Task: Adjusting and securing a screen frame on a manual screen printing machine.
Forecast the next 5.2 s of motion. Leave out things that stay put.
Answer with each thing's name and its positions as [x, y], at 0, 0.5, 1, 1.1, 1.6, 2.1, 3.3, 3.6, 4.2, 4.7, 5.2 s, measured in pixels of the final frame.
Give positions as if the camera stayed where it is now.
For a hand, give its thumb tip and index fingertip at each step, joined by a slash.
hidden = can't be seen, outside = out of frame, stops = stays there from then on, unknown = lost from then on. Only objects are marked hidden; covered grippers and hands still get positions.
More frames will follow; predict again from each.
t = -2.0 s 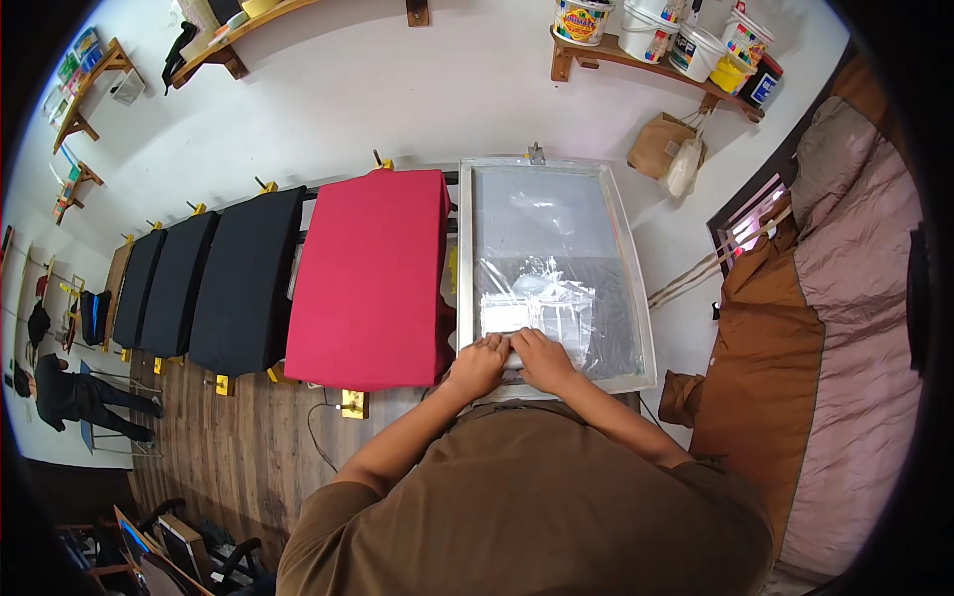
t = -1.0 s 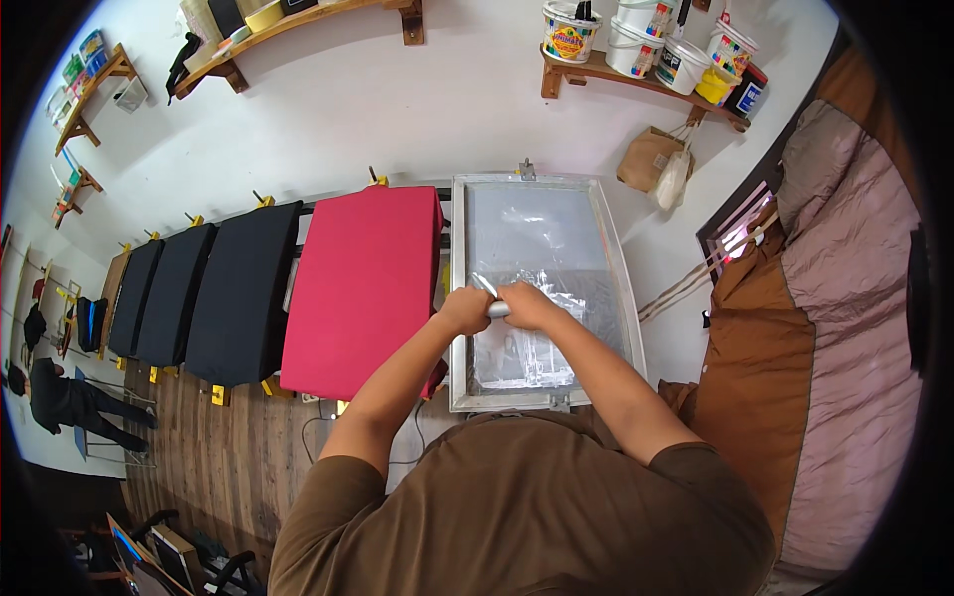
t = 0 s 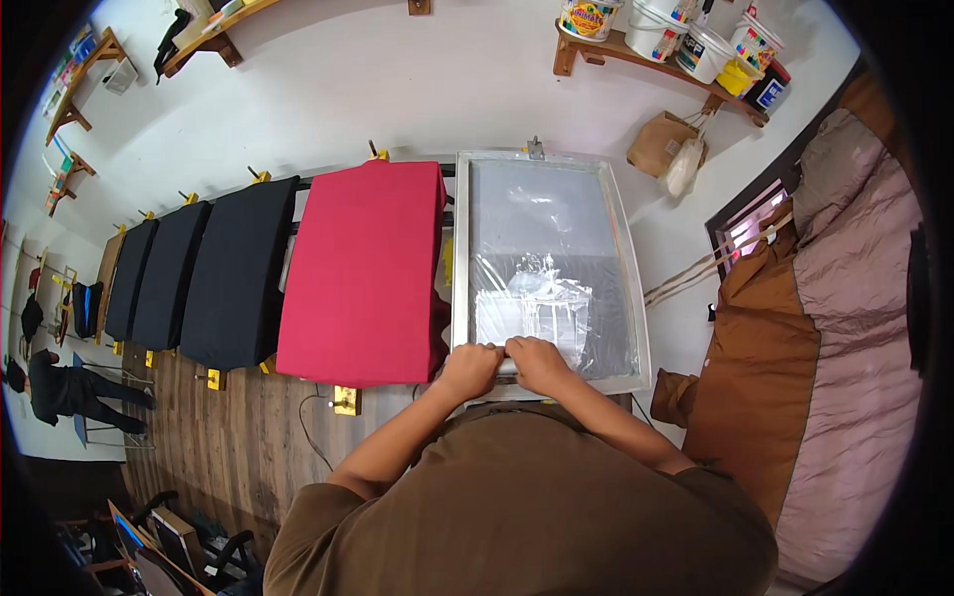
metal-handled squeegee: [507, 365] [507, 374] [504, 314] [503, 310] [504, 337] [506, 335] [509, 374] [509, 378] [512, 393] [508, 384] [508, 384]
left hand: [491, 364]/[492, 361] [491, 378]/[492, 374] [485, 320]/[489, 316] [482, 315]/[487, 311] [487, 337]/[488, 331] [489, 338]/[490, 335] [495, 369]/[493, 368] [494, 375]/[493, 371] [498, 411]/[503, 372] [496, 410]/[484, 345] [342, 356]/[309, 350]
right hand: [521, 367]/[514, 354] [519, 378]/[514, 365] [520, 322]/[513, 313] [517, 316]/[511, 306] [515, 342]/[511, 327] [519, 342]/[517, 330] [520, 377]/[518, 362] [520, 382]/[517, 367] [517, 407]/[514, 378] [546, 357]/[561, 335] [597, 363]/[597, 381]

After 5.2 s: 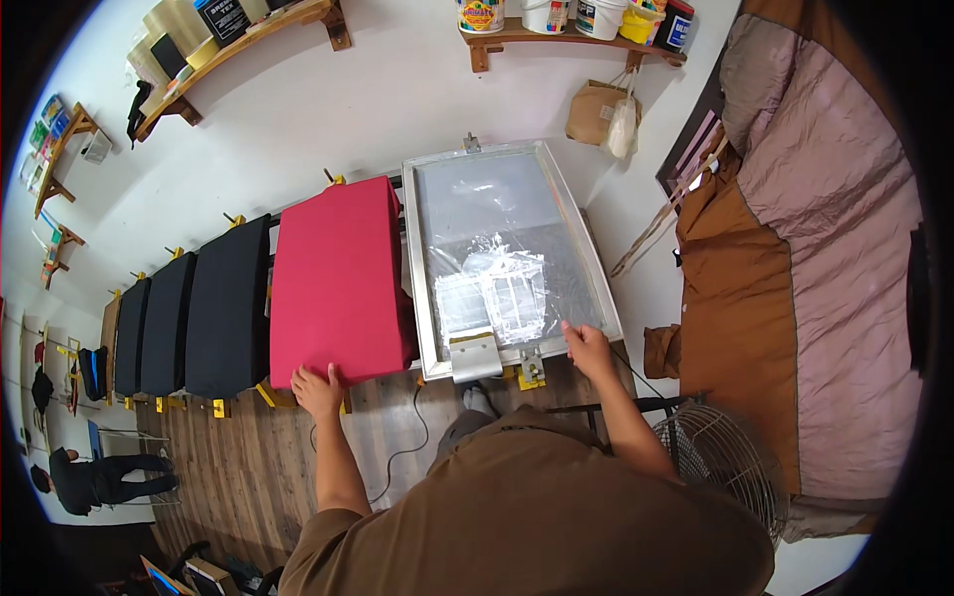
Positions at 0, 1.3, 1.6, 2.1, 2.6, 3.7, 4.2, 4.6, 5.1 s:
left hand: [330, 363]/[300, 363] [366, 387]/[352, 391] [354, 372]/[341, 385] [345, 371]/[337, 386] stops
right hand: [564, 324]/[570, 342] [547, 356]/[542, 376] [540, 360]/[533, 383] stops

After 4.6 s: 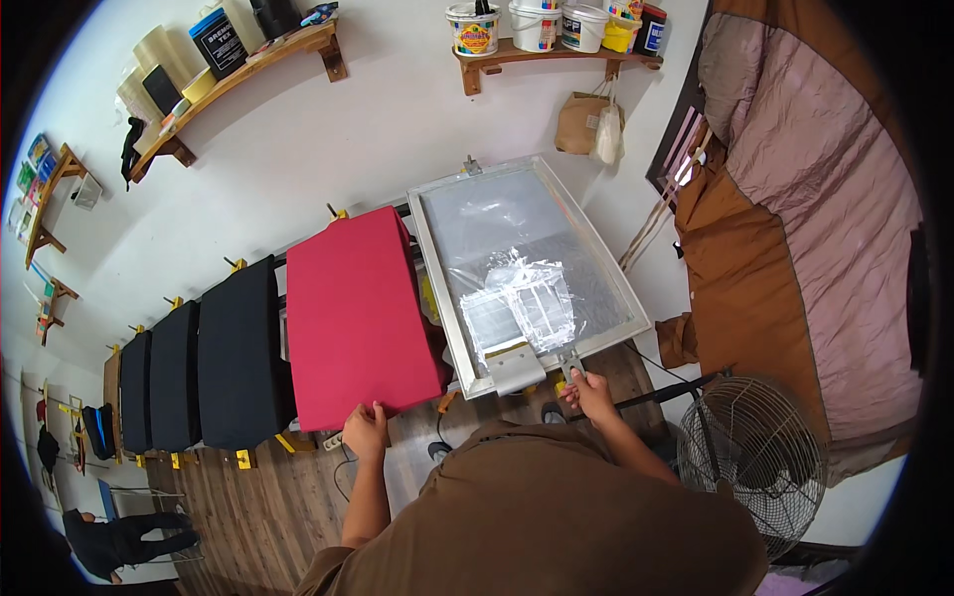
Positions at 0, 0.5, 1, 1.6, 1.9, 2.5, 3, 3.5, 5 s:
metal-handled squeegee: [514, 368] [514, 368] [514, 368] [514, 368] [514, 368] [508, 367] [492, 344] [500, 341] [499, 333]
left hand: [376, 403]/[370, 418] [376, 403]/[370, 418] [376, 404]/[369, 419] [380, 404]/[372, 419] [382, 404]/[374, 419] [420, 419]/[405, 425] [496, 353]/[481, 324] [492, 348]/[485, 342] [494, 345]/[487, 340]
right hand: [573, 368]/[567, 385] [575, 367]/[567, 386] [574, 368]/[569, 386] [576, 367]/[569, 389] [571, 373]/[593, 363] [531, 379]/[513, 360] [505, 347]/[499, 338] [511, 348]/[508, 339] [509, 343]/[512, 334]

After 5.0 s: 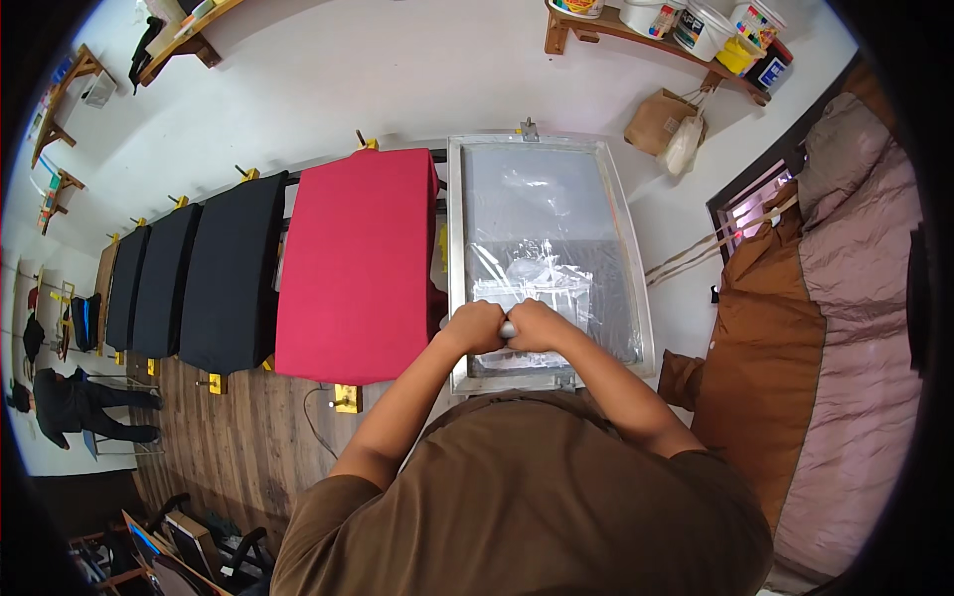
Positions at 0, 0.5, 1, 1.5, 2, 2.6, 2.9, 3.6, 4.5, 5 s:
metal-handled squeegee: [507, 331] [510, 338] [510, 342] [510, 343] [511, 336] [517, 336] [513, 317] [505, 270] [503, 282] [505, 330]
left hand: [498, 340]/[492, 331] [499, 348]/[494, 339] [499, 352]/[493, 343] [501, 354]/[492, 345] [502, 353]/[495, 340] [512, 355]/[504, 342] [506, 333]/[500, 322] [497, 289]/[492, 275] [499, 298]/[490, 288] [493, 323]/[495, 318]
right hand: [514, 342]/[520, 333] [517, 351]/[523, 341] [517, 353]/[523, 345] [519, 356]/[523, 346] [523, 349]/[526, 338] [531, 347]/[533, 336] [524, 332]/[527, 319] [511, 288]/[516, 272] [512, 295]/[517, 285] [517, 327]/[510, 316]

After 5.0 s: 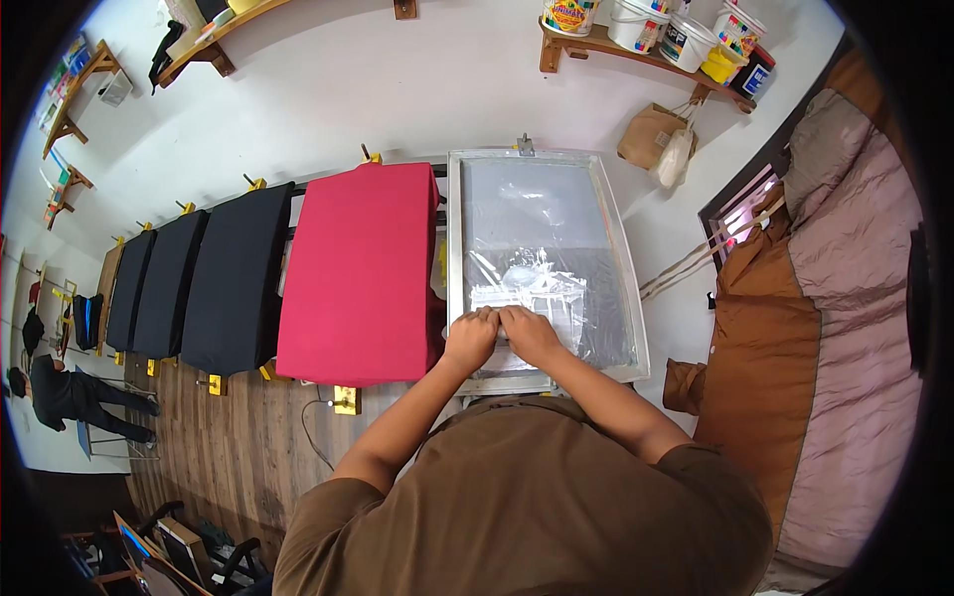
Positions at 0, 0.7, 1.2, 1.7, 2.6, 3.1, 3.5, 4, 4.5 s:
metal-handled squeegee: [501, 335] [497, 286] [497, 281] [501, 320] [508, 363] [508, 360] [508, 363] [507, 367] [506, 345]
left hand: [489, 327]/[491, 323] [487, 296]/[483, 289] [490, 292]/[485, 285] [488, 320]/[488, 314] [494, 364]/[491, 361] [494, 361]/[491, 358] [493, 364]/[491, 362] [494, 366]/[491, 362] [495, 355]/[487, 348]
right hand: [512, 331]/[505, 320] [507, 298]/[508, 289] [505, 293]/[509, 284] [513, 321]/[509, 310] [520, 365]/[519, 357] [519, 366]/[523, 358] [519, 369]/[522, 361] [518, 369]/[519, 362] [516, 357]/[521, 348]

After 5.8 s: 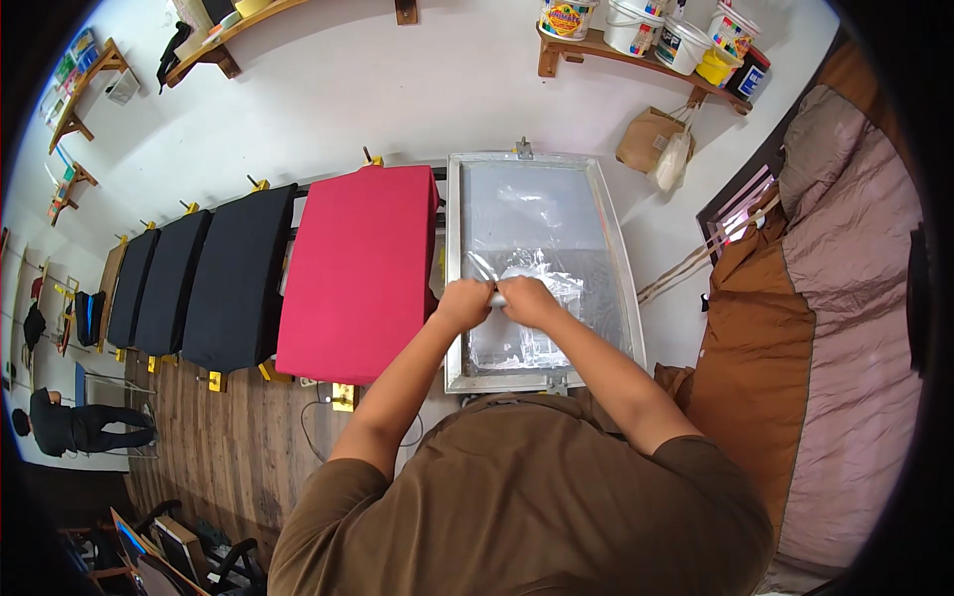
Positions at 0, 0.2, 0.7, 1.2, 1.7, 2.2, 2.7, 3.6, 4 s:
metal-handled squeegee: [496, 299] [501, 327] [502, 354] [492, 282] [495, 282] [497, 294] [499, 350] [495, 290] [496, 301]
left hand: [484, 304]/[483, 296] [485, 325]/[486, 322] [491, 355]/[486, 351] [483, 295]/[485, 284] [485, 292]/[487, 283] [485, 299]/[483, 292] [486, 346]/[482, 342] [483, 300]/[481, 293] [485, 307]/[482, 300]
right hand: [507, 306]/[509, 298] [511, 332]/[507, 319] [515, 358]/[513, 348] [505, 293]/[506, 284] [507, 292]/[508, 285] [505, 300]/[507, 291] [509, 349]/[508, 340] [504, 299]/[508, 291] [505, 307]/[507, 299]

